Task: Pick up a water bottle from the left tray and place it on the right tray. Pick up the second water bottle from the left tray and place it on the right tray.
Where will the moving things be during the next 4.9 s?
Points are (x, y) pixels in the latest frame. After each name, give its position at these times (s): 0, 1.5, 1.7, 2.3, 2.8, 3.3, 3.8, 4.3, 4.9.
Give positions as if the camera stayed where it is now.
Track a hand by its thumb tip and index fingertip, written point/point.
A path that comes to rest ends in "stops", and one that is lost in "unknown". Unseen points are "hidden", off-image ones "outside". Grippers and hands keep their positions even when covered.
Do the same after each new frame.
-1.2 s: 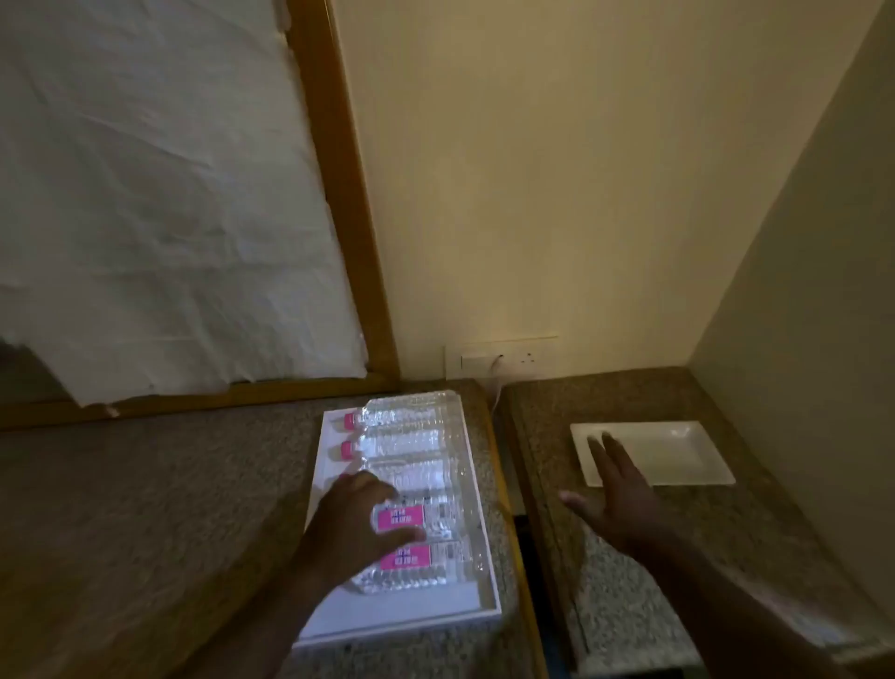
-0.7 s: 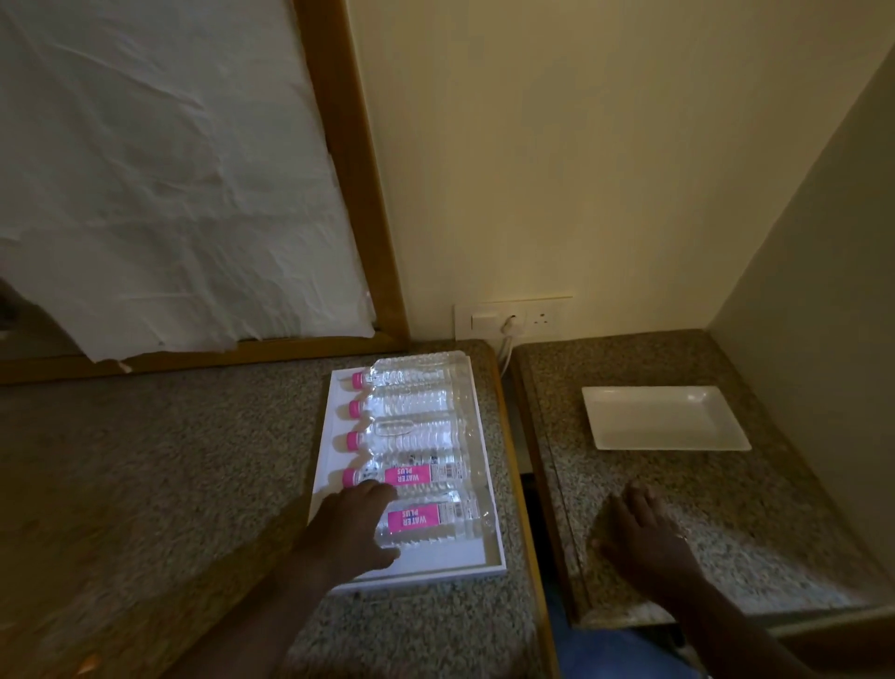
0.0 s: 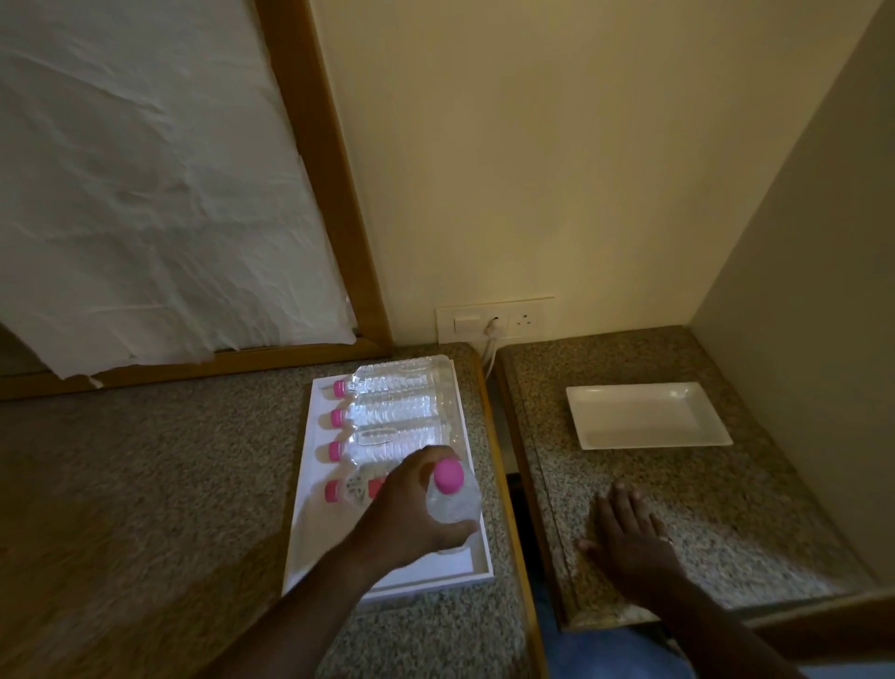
clear water bottle with pink cap: (452, 500) (703, 370) (706, 375) stops
clear water bottle with pink cap: (372, 486) (372, 486) (372, 486) (372, 486) (418, 479) (406, 485) (451, 452) (478, 419) (656, 373)
left hand: (484, 531)/(462, 461) (728, 395)/(701, 354) (736, 402)/(703, 351) (588, 446)/(550, 377) (426, 519)/(394, 463) (388, 527)/(375, 464) (476, 470)/(452, 410) (503, 434)/(479, 386) (684, 398)/(662, 355)
right hand: (580, 535)/(604, 489) (717, 488)/(742, 454) (716, 488)/(739, 456) (663, 509)/(685, 475) (566, 521)/(587, 482) (567, 521)/(588, 478) (568, 520)/(588, 477) (631, 508)/(655, 484) (699, 500)/(717, 468)

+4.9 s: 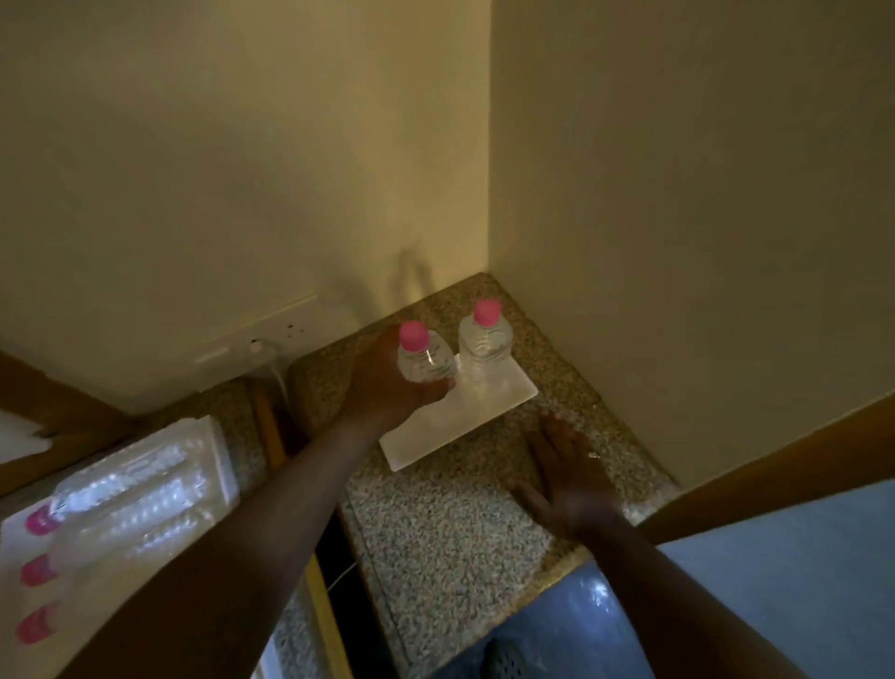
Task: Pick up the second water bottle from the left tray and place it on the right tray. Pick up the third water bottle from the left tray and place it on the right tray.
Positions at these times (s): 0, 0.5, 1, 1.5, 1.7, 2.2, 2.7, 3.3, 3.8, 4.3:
clear water bottle with pink cap: (424, 364) (439, 357) stops
clear water bottle with pink cap: (112, 581) (112, 581) (112, 581) (112, 581) (151, 564) (149, 633) (33, 673) (121, 592) (180, 508) (389, 384)
left hand: (454, 387)/(425, 340) (462, 377)/(439, 330) (419, 419)/(372, 353) (176, 612)/(137, 546) (152, 598)/(127, 528) outside/(107, 623) (68, 676)/(4, 596) (187, 586)/(111, 526) (238, 520)/(172, 455) (420, 409)/(391, 360)
right hand: (512, 478)/(531, 427) (511, 478)/(530, 425) (510, 481)/(531, 424) (386, 559)/(410, 501) (385, 555)/(410, 501) (375, 563)/(402, 511) (376, 563)/(404, 510) (379, 560)/(402, 503) (459, 503)/(490, 457) (496, 475)/(519, 423)

